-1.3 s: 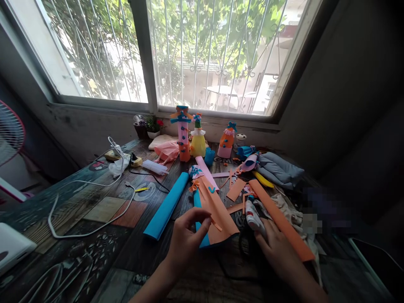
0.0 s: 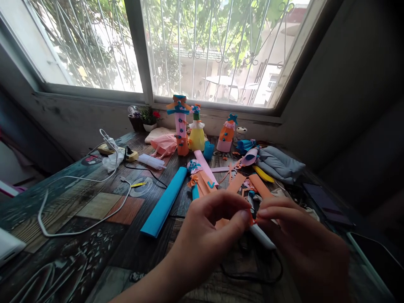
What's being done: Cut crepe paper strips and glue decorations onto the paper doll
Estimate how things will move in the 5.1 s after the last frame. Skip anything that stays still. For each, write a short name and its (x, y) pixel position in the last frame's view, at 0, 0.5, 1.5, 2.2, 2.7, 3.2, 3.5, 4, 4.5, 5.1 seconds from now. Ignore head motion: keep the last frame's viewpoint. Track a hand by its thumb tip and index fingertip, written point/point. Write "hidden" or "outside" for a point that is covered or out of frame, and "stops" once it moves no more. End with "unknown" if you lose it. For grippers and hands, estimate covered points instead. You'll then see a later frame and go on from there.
small orange crepe paper strip: (254, 220) (254, 212) (263, 234) (266, 234) (267, 233) (260, 234) (262, 234) (264, 232) (281, 227) (313, 224)
left hand: (250, 216)/(253, 213) (254, 228)/(257, 213) (265, 242)/(249, 225) (259, 233)/(243, 226) (266, 242)/(254, 222) (249, 220)/(247, 214) (240, 209)/(239, 208) (235, 206)/(245, 228) (249, 225)/(257, 226) (238, 209)/(260, 224)
right hand: (262, 223)/(263, 220) (259, 216)/(259, 215) (266, 227)/(266, 231) (268, 240)/(267, 240) (268, 232)/(269, 246) (266, 237)/(266, 249) (267, 237)/(266, 248) (267, 234)/(264, 242) (282, 232)/(281, 238) (314, 227)/(310, 230)

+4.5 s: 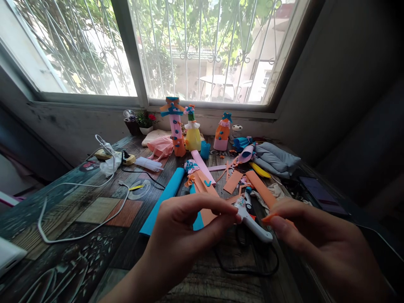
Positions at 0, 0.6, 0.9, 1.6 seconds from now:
small orange crepe paper strip: (268, 219) (297, 214) (301, 219) (280, 250)
left hand: (234, 218)/(241, 218) (224, 203)/(242, 216) (246, 219)/(259, 221) (258, 242)/(260, 244)
right hand: (269, 223)/(269, 229) (297, 216)/(295, 219) (300, 220)/(298, 225) (289, 254)/(290, 270)

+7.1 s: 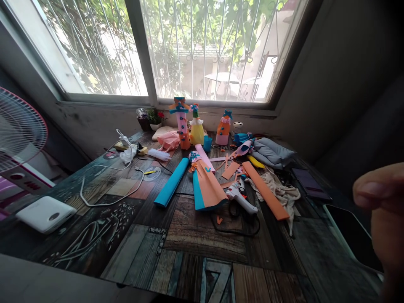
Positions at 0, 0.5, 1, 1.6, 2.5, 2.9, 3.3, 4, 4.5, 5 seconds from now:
small orange crepe paper strip: (219, 220) (219, 220) (221, 203) (224, 178) (224, 177) (225, 174) stops

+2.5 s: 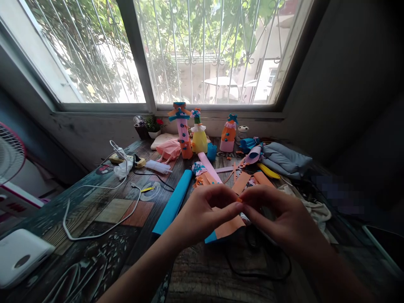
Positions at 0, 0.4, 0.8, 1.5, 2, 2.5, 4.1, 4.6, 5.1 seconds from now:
small orange crepe paper strip: (241, 199) (242, 196) (244, 196) (240, 193) (243, 193) (245, 194) (233, 196) (231, 197) (228, 192)
left hand: (246, 209)/(243, 207) (244, 200)/(245, 199) (247, 199)/(245, 203) (243, 199)/(240, 198) (240, 198)/(241, 192) (236, 201)/(236, 198) (239, 201)/(241, 186) (241, 201)/(244, 187) (234, 195)/(238, 187)
right hand: (242, 206)/(241, 205) (243, 203)/(243, 195) (245, 201)/(245, 192) (241, 201)/(239, 200) (242, 200)/(243, 203) (245, 200)/(247, 203) unknown

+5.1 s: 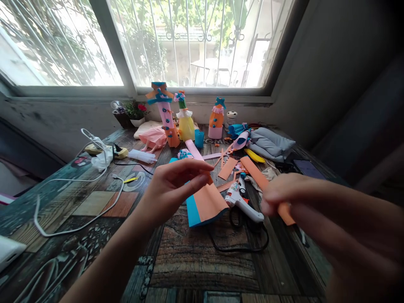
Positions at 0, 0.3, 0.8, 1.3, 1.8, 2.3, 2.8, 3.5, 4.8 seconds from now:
white hot glue gun: (237, 198) (235, 197) (246, 191) (254, 181) (260, 184) (272, 196) (253, 196) (235, 220) (233, 222)
small orange crepe paper strip: (210, 178) (203, 172) (217, 201) (197, 197) (233, 198) (211, 196) (191, 194) (190, 203) (191, 207)
left hand: (210, 179)/(213, 171) (203, 173)/(206, 167) (221, 205)/(222, 203) (198, 196)/(197, 195) (235, 202)/(234, 203) (240, 176)/(240, 176) (191, 193)/(191, 190) (191, 201)/(190, 200) (193, 204)/(193, 204)
right hand: (273, 212)/(261, 202) (241, 205)/(239, 194) (246, 198)/(245, 191) (242, 196)/(238, 195) (254, 196)/(245, 198) (279, 191)/(271, 186) (242, 212)/(235, 209) (225, 242)/(221, 232) (224, 245)/(224, 238)

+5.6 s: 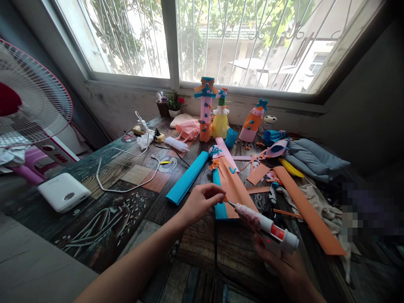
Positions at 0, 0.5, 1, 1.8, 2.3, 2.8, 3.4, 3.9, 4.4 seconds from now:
white hot glue gun: (267, 226) (290, 222) (321, 236) (309, 239) stops
small orange crepe paper strip: (225, 198) (221, 198) (221, 193) (216, 176) (217, 170) (216, 172) (215, 173) (214, 168) (214, 167)
left hand: (226, 197)/(226, 196) (225, 196)/(223, 194) (221, 190)/(222, 189) (219, 179)/(216, 180) (223, 174)/(219, 177) (222, 175)/(217, 179) (221, 178)/(216, 180) (221, 177)/(213, 176) (219, 177)/(214, 174)
right hand: (256, 244)/(255, 242) (268, 232)/(266, 233) (302, 246)/(302, 244) (294, 252)/(293, 248) stops

